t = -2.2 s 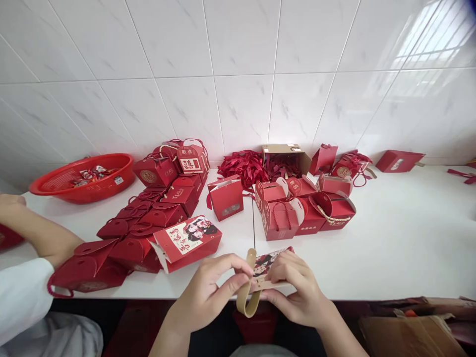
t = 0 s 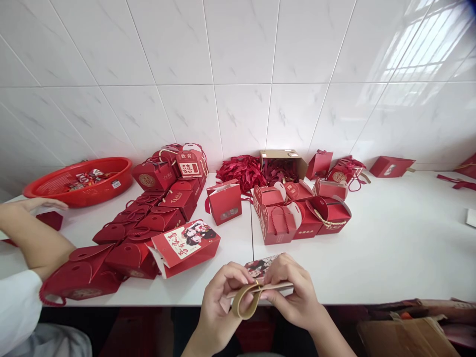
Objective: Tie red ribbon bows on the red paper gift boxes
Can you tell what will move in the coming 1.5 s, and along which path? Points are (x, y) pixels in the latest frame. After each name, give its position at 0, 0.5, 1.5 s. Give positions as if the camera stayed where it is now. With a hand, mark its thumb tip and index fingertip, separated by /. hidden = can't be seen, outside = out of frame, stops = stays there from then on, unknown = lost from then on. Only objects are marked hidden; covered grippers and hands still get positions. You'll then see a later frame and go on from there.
red gift box with couple picture: (262, 276) (259, 274) (248, 269)
right hand: (262, 293)/(271, 290) (260, 297)/(273, 292) (262, 283)/(257, 289)

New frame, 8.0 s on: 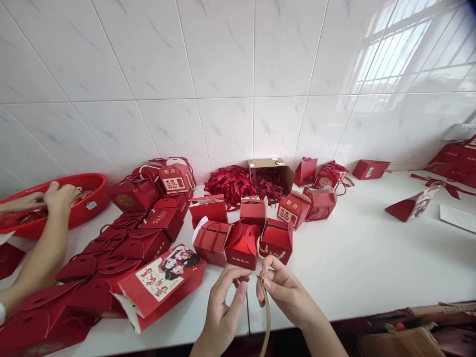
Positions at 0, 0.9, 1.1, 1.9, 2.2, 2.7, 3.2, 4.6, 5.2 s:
tan handle strap: (266, 317) (270, 325) (275, 328) (289, 329) (301, 224) hidden hidden (253, 273) (257, 271)
red gift box with window: (208, 210) (208, 210) (208, 210) (219, 285) (233, 293) stops
white and red printed card: hidden hidden hidden hidden hidden hidden (250, 192) (255, 236) (263, 237)
left hand: (244, 284)/(249, 277) (196, 218)/(182, 211) (199, 207)/(182, 193) (192, 281)/(190, 272) (211, 291)/(221, 285) (213, 294)/(221, 287) (214, 292)/(221, 285) (221, 283)/(222, 276) (222, 282)/(222, 277)
right hand: (264, 280)/(265, 277) (266, 304)/(265, 299) (279, 295)/(278, 295) (295, 313)/(294, 313) (311, 197)/(310, 196) unknown

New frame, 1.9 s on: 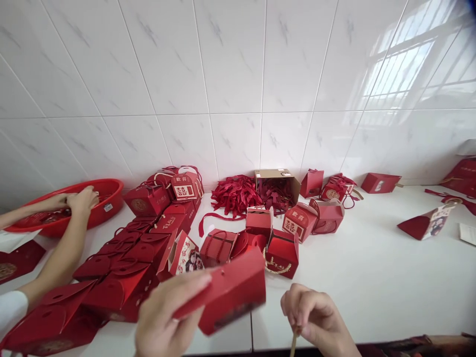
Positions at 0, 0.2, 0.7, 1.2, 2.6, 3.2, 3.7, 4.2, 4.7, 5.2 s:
tan handle strap: (295, 341) (308, 236) hidden hidden (260, 283) (263, 281) (263, 296) (259, 304) (252, 308) hidden
red gift box with window: (227, 291) (238, 302) (239, 302) (240, 301) (240, 302) (241, 302) (238, 306) (236, 309) stops
white and red printed card: hidden hidden hidden (257, 201) (261, 245) (269, 247) (259, 268) (250, 273) (236, 296) (235, 295)
left hand: (202, 284)/(202, 274) (218, 298)/(228, 293) (219, 301)/(228, 294) (220, 300)/(227, 293) (227, 290)/(228, 284) (228, 289)/(228, 285) (227, 289)/(223, 274) (234, 286)/(230, 278) (226, 289)/(224, 278) (221, 292)/(221, 281)
right hand: (301, 325)/(300, 325) (317, 209)/(316, 208) unknown

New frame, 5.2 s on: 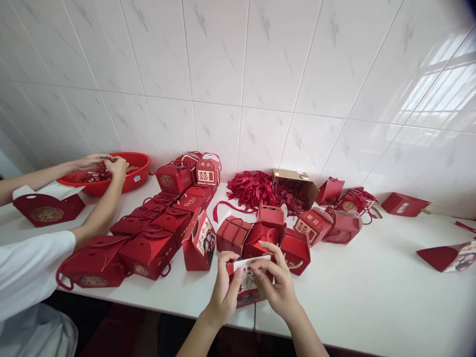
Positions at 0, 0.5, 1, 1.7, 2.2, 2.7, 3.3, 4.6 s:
tan handle strap: hidden hidden hidden (236, 280) (254, 292) (254, 288) (253, 292) (260, 302)
red gift box with window: (245, 286) (246, 284) (257, 283) (251, 297) (269, 289) (272, 294) stops
white and red printed card: (249, 273) (250, 271) (261, 276) (256, 296) (272, 296) (273, 293) (276, 294) (277, 298)
left hand: (236, 267)/(237, 258) (235, 268)/(237, 264) (252, 275)/(238, 263) (230, 266)/(220, 247) (261, 285)/(267, 288) (260, 282)/(264, 282) (261, 285)/(266, 290) (265, 300)/(272, 300)
right hand: (259, 269)/(252, 269) (257, 262)/(262, 246) (265, 270)/(275, 272) (264, 315)/(276, 311) (271, 303)/(282, 300) (273, 303)/(284, 297) (276, 304)/(286, 301) (277, 301)/(279, 295)

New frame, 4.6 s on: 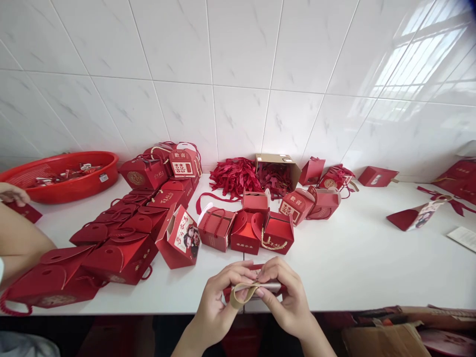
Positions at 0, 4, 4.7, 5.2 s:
red handle strap: hidden (277, 213) (254, 259) (243, 273)
left hand: (247, 291)/(253, 290) (235, 267)/(234, 253) (227, 285)/(232, 281) (224, 295)/(228, 302)
right hand: (258, 290)/(260, 284) (282, 209)/(280, 210) (243, 271)/(244, 269) (229, 312)/(231, 308)

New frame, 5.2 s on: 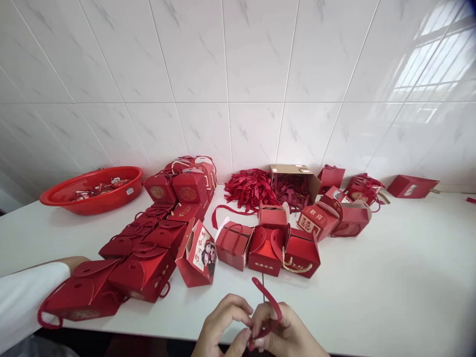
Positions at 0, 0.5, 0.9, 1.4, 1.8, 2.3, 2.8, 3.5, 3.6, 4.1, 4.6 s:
red gift box with couple picture: (196, 255) (196, 255) (196, 255) (194, 290) (195, 326) (263, 307) (262, 308) (263, 309) (263, 309) (263, 329) outside
red handle strap: (268, 300) (258, 314) (273, 304) (308, 301) (291, 306) (295, 285) (292, 287) (290, 289) (290, 288) (282, 292) (282, 306)
left hand: (249, 328)/(253, 335) (247, 339)/(247, 345) (207, 291)/(191, 283) (177, 302)/(187, 303) (165, 347)/outside (256, 314)/(261, 315) (256, 310)/(262, 316) (257, 313)/(263, 317) (257, 314)/(263, 319) (242, 336)/(233, 295) (266, 298)/(269, 299)
right hand: (255, 349)/(256, 343) outside/(254, 341) (253, 336)/(253, 336) (290, 327)/(288, 327) (273, 337)/(273, 338) (274, 311)/(272, 310) (273, 307)/(269, 307) (276, 303)/(264, 300) (276, 302)/(265, 299) (276, 308)/(281, 299) (285, 344)/(286, 325)

